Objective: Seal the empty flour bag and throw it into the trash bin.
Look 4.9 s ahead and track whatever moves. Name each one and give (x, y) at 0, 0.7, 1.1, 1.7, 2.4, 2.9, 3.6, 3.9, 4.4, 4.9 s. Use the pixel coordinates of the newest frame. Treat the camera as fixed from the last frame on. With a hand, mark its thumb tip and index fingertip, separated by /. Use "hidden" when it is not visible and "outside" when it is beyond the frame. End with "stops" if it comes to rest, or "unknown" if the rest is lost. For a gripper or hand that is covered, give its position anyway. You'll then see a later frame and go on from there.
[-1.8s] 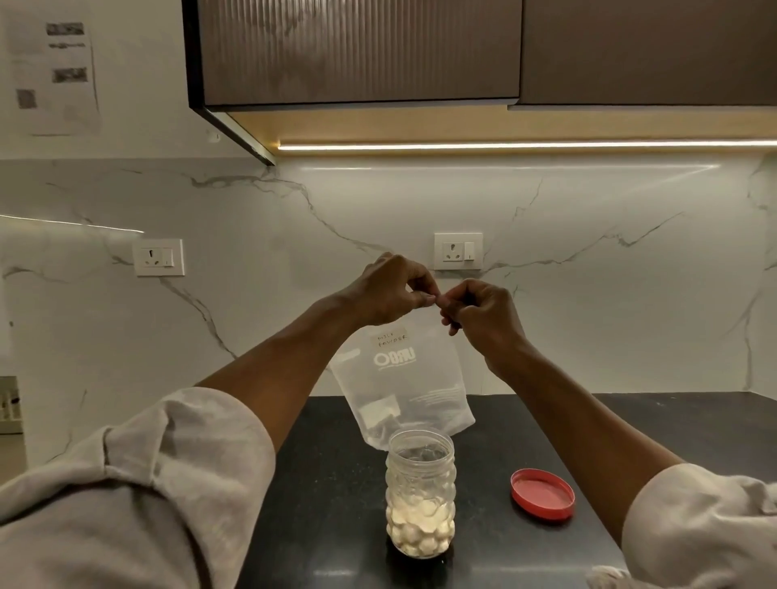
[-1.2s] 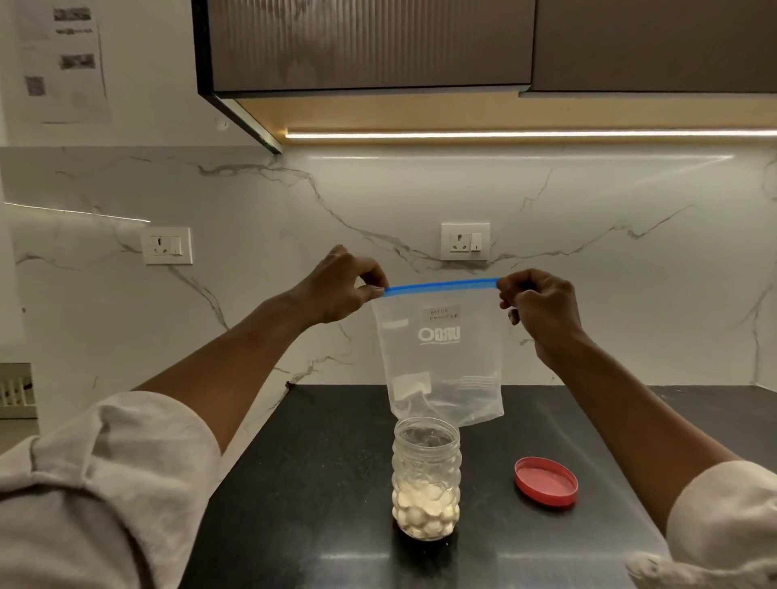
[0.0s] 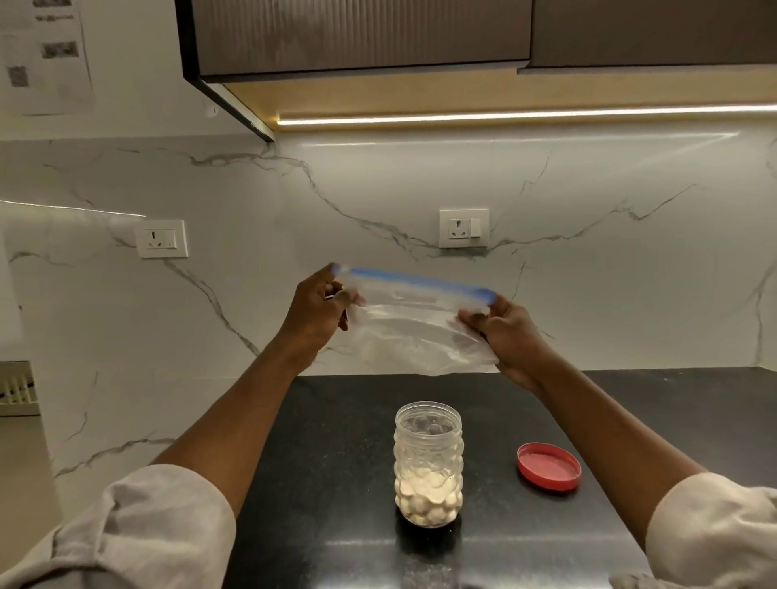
clear zip bag with blue seal: (415, 323) (420, 331) (423, 315) (410, 325) (409, 324) (375, 354) (129, 506) outside outside outside
left hand: (353, 288)/(360, 282) (382, 298)/(386, 283) (394, 232)/(363, 212) (403, 319)/(396, 298) (363, 276)/(391, 312) (370, 334)/(366, 331) (100, 496)/(117, 479) outside outside outside
right hand: (464, 319)/(452, 306) (486, 310)/(471, 293) (438, 301)/(434, 305) (432, 323)/(425, 311) (445, 328)/(430, 314) (411, 350)/(390, 339) (156, 495)/(117, 489) (94, 567)/(76, 552) outside/(63, 581) outside/(130, 583)

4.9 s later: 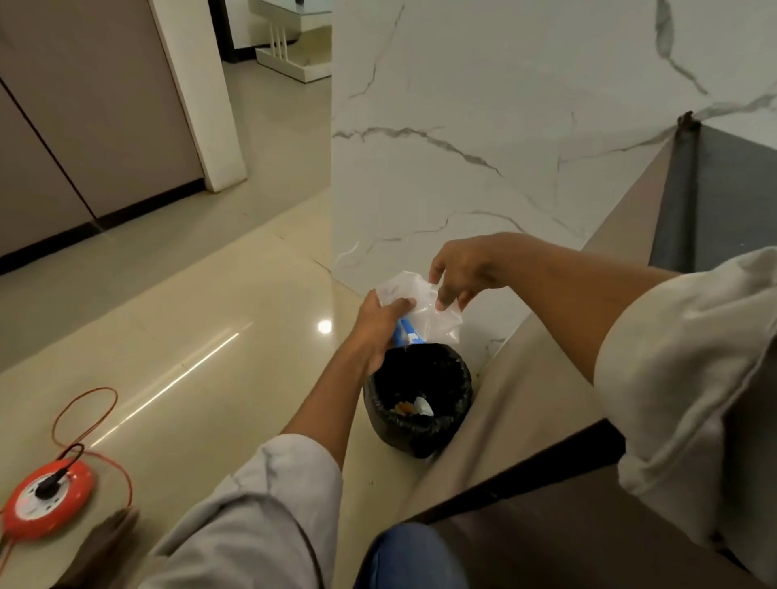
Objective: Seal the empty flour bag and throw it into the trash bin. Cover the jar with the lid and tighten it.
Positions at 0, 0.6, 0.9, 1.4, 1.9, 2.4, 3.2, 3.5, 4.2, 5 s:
clear zip bag with blue seal: (420, 311) (439, 375) (414, 402) (414, 402) hidden hidden hidden hidden hidden hidden
left hand: (411, 302)/(399, 291) (419, 329)/(392, 349) (397, 339)/(400, 343) (427, 246)/(432, 253) outside/(758, 189) outside outside unknown
right hand: (440, 309)/(436, 290) (447, 298)/(453, 277) (443, 293)/(448, 274) (507, 236)/(497, 211) outside unknown

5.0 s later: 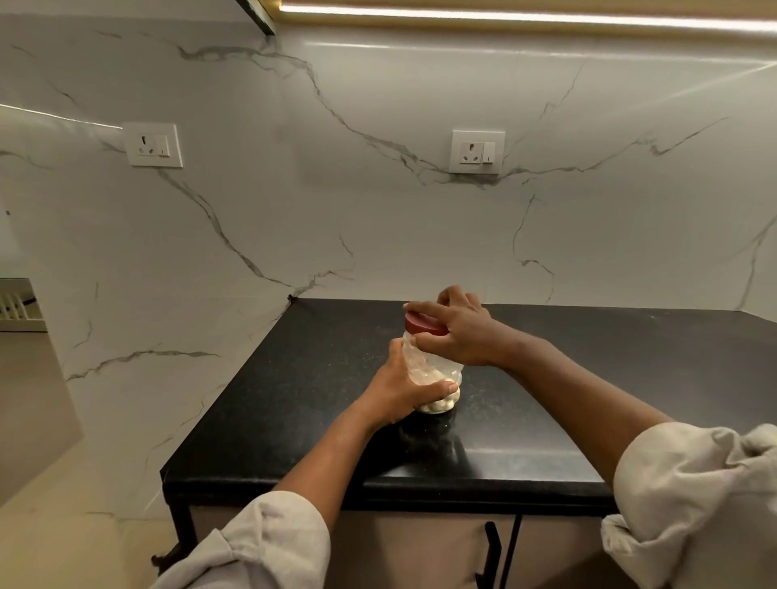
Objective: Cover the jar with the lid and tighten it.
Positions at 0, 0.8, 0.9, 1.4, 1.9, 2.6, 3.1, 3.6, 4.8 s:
clear textured jar of flour: (432, 367) (436, 366) (433, 366) (441, 356) (431, 353) (436, 349) (444, 356) (440, 353) (437, 353)
red jar lid: (427, 323) (423, 321) (428, 319) (435, 307) (435, 309) (442, 306) (453, 317) (446, 312) (438, 309)
left hand: (456, 384)/(417, 340) (460, 384)/(418, 339) (458, 386)/(418, 339) (466, 377)/(425, 320) (457, 371)/(416, 323) (463, 366)/(420, 316) (471, 376)/(430, 324) (467, 371)/(425, 321) (466, 368)/(418, 315)
right hand: (410, 334)/(405, 301) (403, 335)/(407, 305) (407, 338)/(405, 305) (402, 318)/(433, 297) (413, 307)/(414, 284) (407, 306)/(423, 289) (408, 292)/(454, 298) (416, 314)/(428, 292) (404, 311)/(430, 285)

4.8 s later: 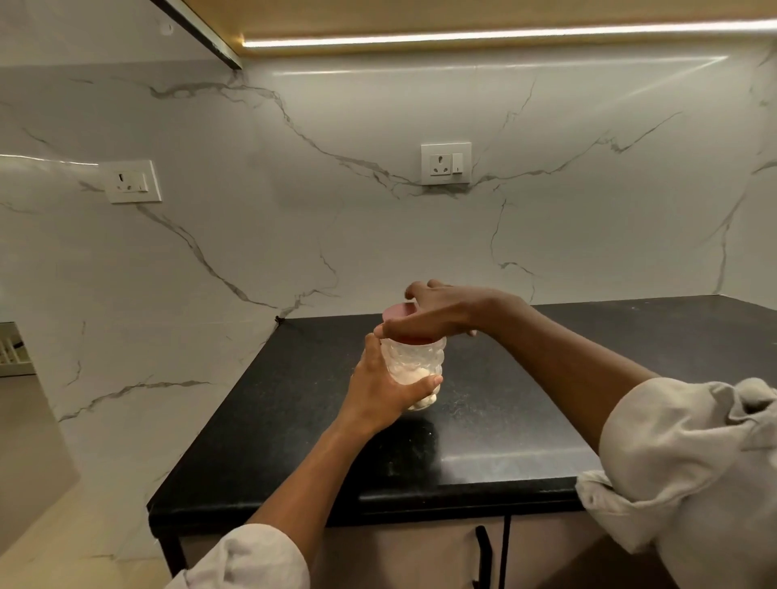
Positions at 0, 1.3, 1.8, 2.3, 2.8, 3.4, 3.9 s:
clear textured jar of flour: (414, 362) (407, 354) (398, 348) (406, 350) (425, 363) stops
red jar lid: (409, 319) (397, 311) (387, 307) (393, 307) (417, 318) stops
left hand: (442, 374)/(394, 326) (440, 360)/(384, 327) (433, 350)/(371, 326) (439, 356)/(380, 325) (453, 367)/(401, 340) (451, 358)/(401, 335) (427, 382)/(379, 344)
right hand: (377, 324)/(404, 297) (374, 319)/(390, 292) (370, 316)/(387, 287) (376, 322)/(394, 287) (393, 329)/(423, 306) (403, 330)/(410, 306) (439, 336)/(467, 307)

